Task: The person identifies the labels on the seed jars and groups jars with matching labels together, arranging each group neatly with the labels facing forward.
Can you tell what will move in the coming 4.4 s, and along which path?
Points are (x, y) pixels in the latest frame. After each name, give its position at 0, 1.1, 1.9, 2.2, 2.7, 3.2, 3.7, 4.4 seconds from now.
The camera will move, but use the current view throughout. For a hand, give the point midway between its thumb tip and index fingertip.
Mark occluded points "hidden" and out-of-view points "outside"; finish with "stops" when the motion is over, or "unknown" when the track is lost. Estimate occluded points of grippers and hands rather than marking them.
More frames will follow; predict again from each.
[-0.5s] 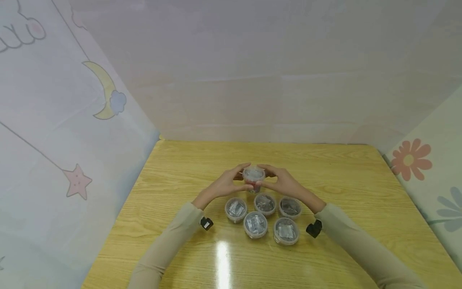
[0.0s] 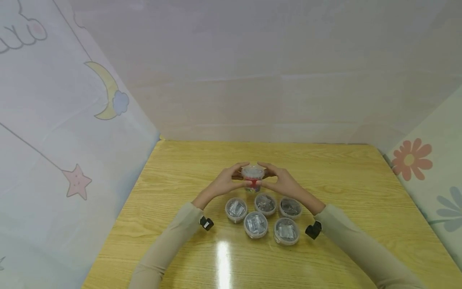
right hand: (263, 174) (263, 171) (265, 168) stops

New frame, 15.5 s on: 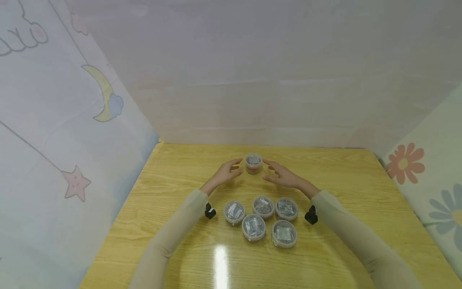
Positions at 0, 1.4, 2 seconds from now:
left hand: (247, 164) (251, 176) (254, 182)
right hand: (269, 169) (268, 181) unknown

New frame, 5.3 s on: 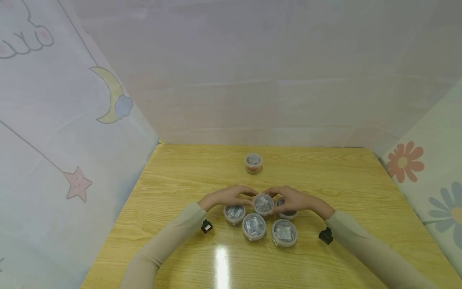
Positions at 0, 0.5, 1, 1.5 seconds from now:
clear seed jar with red label: (263, 205) (263, 200) (261, 198) (259, 195)
right hand: (271, 205) (271, 199) (269, 196) (267, 194)

